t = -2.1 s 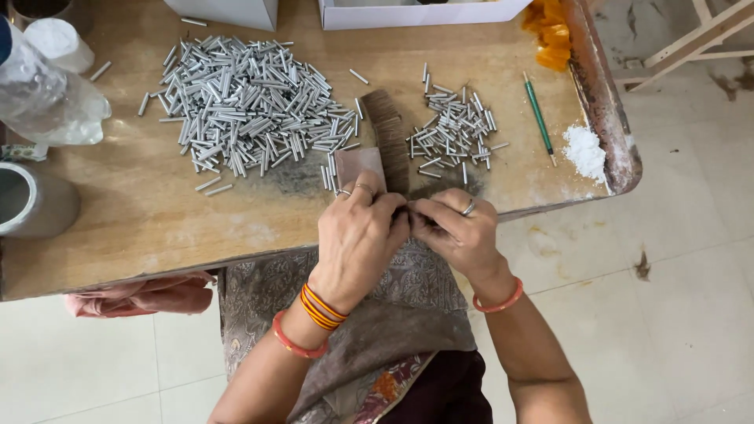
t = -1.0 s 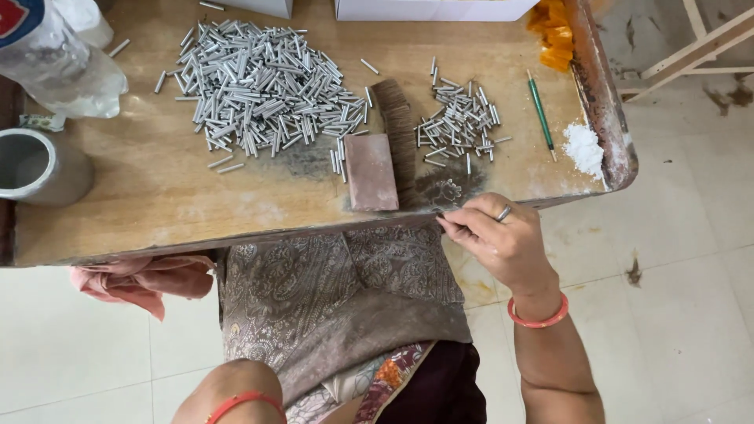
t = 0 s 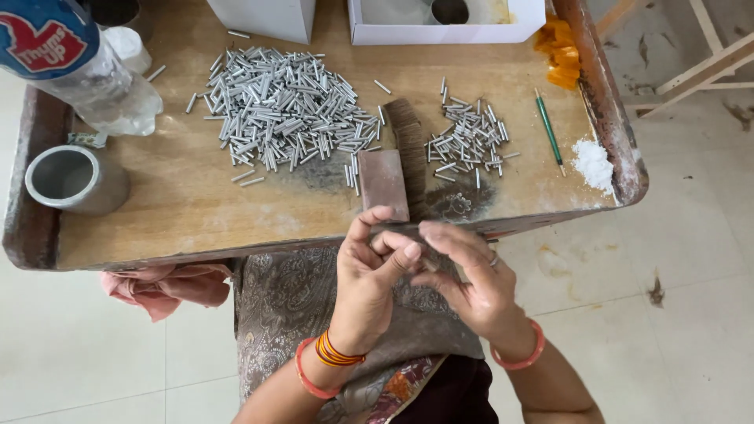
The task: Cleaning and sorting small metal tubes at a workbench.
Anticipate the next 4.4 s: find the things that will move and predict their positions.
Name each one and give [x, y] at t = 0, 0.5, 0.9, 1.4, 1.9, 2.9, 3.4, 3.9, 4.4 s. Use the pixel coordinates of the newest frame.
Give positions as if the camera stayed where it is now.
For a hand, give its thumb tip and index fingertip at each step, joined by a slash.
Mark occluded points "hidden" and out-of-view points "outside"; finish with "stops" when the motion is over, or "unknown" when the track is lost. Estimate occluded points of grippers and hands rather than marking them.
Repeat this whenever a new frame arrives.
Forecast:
small silver metal tube: hidden hidden hidden [422, 246] [416, 246] [408, 256] [415, 242] hidden hidden
left hand: [414, 247]/[394, 209] [342, 210]/[342, 198] [308, 163]/[309, 161] [413, 249]/[392, 217] [405, 245]/[369, 227] [397, 255]/[356, 228] [385, 263]/[364, 228] unknown
right hand: [417, 271]/[435, 238] [452, 214]/[450, 214] [452, 206]/[453, 203] [440, 243]/[439, 240] [428, 247]/[433, 237] [414, 265]/[416, 252] [442, 233]/[439, 228] [410, 219]/[413, 197] [415, 206]/[420, 176]

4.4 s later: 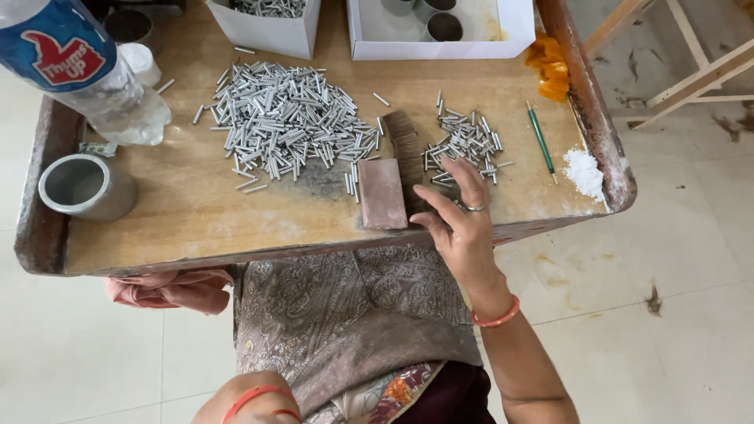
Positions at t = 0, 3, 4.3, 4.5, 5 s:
small tuft of brown bristles: hidden hidden [446, 216] [440, 244] hidden
left hand: [270, 408]/[226, 381] [383, 311]/[378, 262] [411, 263]/[404, 248] [429, 270]/[419, 226] [411, 261]/[396, 230]
right hand: [417, 214]/[422, 185] [422, 198]/[421, 190] [452, 227]/[457, 217] [446, 255]/[449, 240] [422, 274]/[427, 258]

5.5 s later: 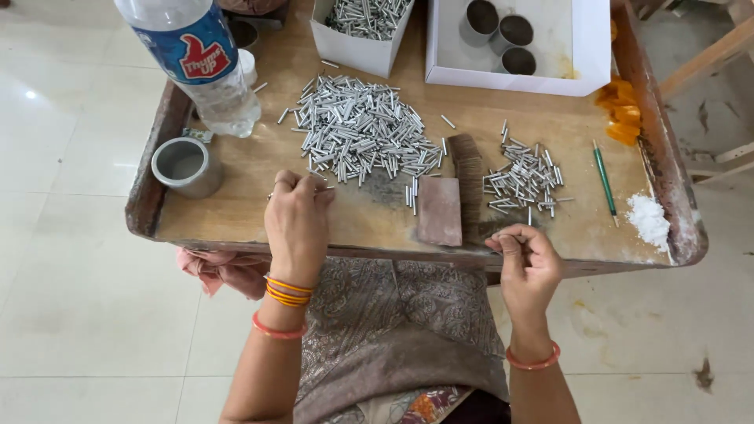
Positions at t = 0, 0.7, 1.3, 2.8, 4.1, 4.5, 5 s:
small silver metal tube: [371, 214] [467, 270] [456, 267] hidden hidden hidden hidden
left hand: [329, 191]/[324, 188] [455, 274]/[437, 240] [442, 265]/[415, 247] [457, 235]/[459, 201] [450, 260]/[449, 234] [476, 280]/[459, 233] [438, 268]/[433, 239]
right hand: [505, 232]/[505, 232] [482, 271]/[481, 268] [465, 280]/[472, 249] [482, 225]/[486, 203] [492, 252]/[499, 238] [484, 285]/[489, 276] [467, 271]/[467, 268]

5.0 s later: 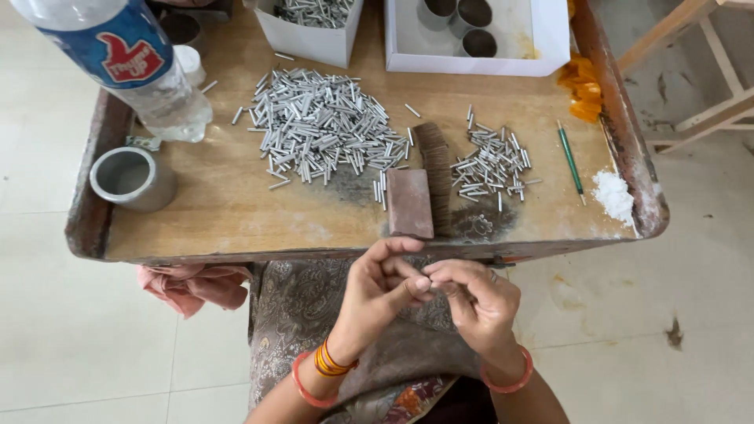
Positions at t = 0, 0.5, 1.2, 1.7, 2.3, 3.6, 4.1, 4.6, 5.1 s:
small silver metal tube: hidden hidden hidden hidden [446, 268] [434, 276] [424, 275] hidden hidden
left hand: [415, 271]/[408, 242] [339, 188]/[329, 175] [354, 219]/[357, 206] [348, 195]/[346, 194] [436, 272]/[418, 240] [418, 275]/[387, 251] [415, 271]/[386, 246] [436, 251]/[422, 205] [433, 235]/[441, 212]
right hand: [444, 272]/[444, 269] [481, 229]/[481, 228] [476, 228]/[476, 226] [473, 230]/[473, 227] [461, 267]/[460, 265] [437, 292]/[438, 260] [425, 287]/[437, 252] [488, 220]/[496, 187] [458, 236]/[456, 219]

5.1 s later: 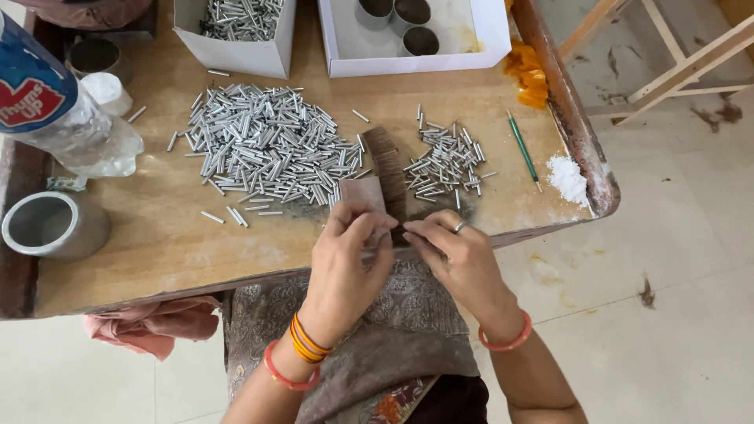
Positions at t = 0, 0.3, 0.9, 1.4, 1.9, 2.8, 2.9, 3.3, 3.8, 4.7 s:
small silver metal tube: hidden hidden hidden hidden hidden [365, 256] [396, 272] [397, 278] [385, 277] [383, 288]
left hand: [384, 244]/[389, 218] [397, 234]/[393, 214] [400, 246]/[391, 210] [401, 291]/[387, 252] [393, 286]/[378, 251] [347, 261]/[347, 253] [381, 277]/[379, 267] [389, 283]/[351, 253] [370, 275]/[334, 265] [373, 289]/[333, 265]
right hand: [413, 238]/[409, 222] [408, 233]/[405, 217] [433, 239]/[434, 227] [431, 266]/[434, 258] [398, 306]/[406, 286] [420, 262]/[419, 257] [417, 270]/[415, 264] [408, 276]/[408, 273] [394, 289]/[396, 267] [392, 293]/[390, 284]

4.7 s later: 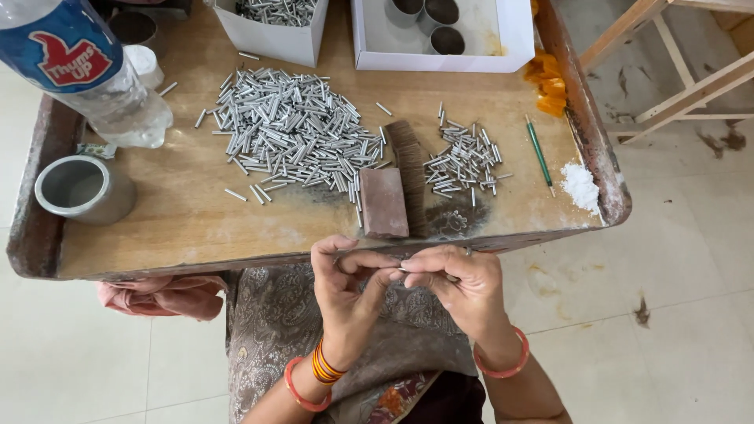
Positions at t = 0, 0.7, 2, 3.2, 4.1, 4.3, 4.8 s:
left hand: [392, 270]/[355, 244] [394, 249]/[368, 227] [418, 222]/[416, 203] [419, 270]/[399, 230] [313, 180]/[312, 181] [309, 181]/[310, 179] [405, 262]/[403, 244]
right hand: [410, 275]/[410, 266] [446, 230]/[452, 213] [427, 225]/[428, 209] [429, 276]/[431, 265] [447, 217]/[447, 216] [446, 220]/[445, 219] [438, 255]/[436, 251]

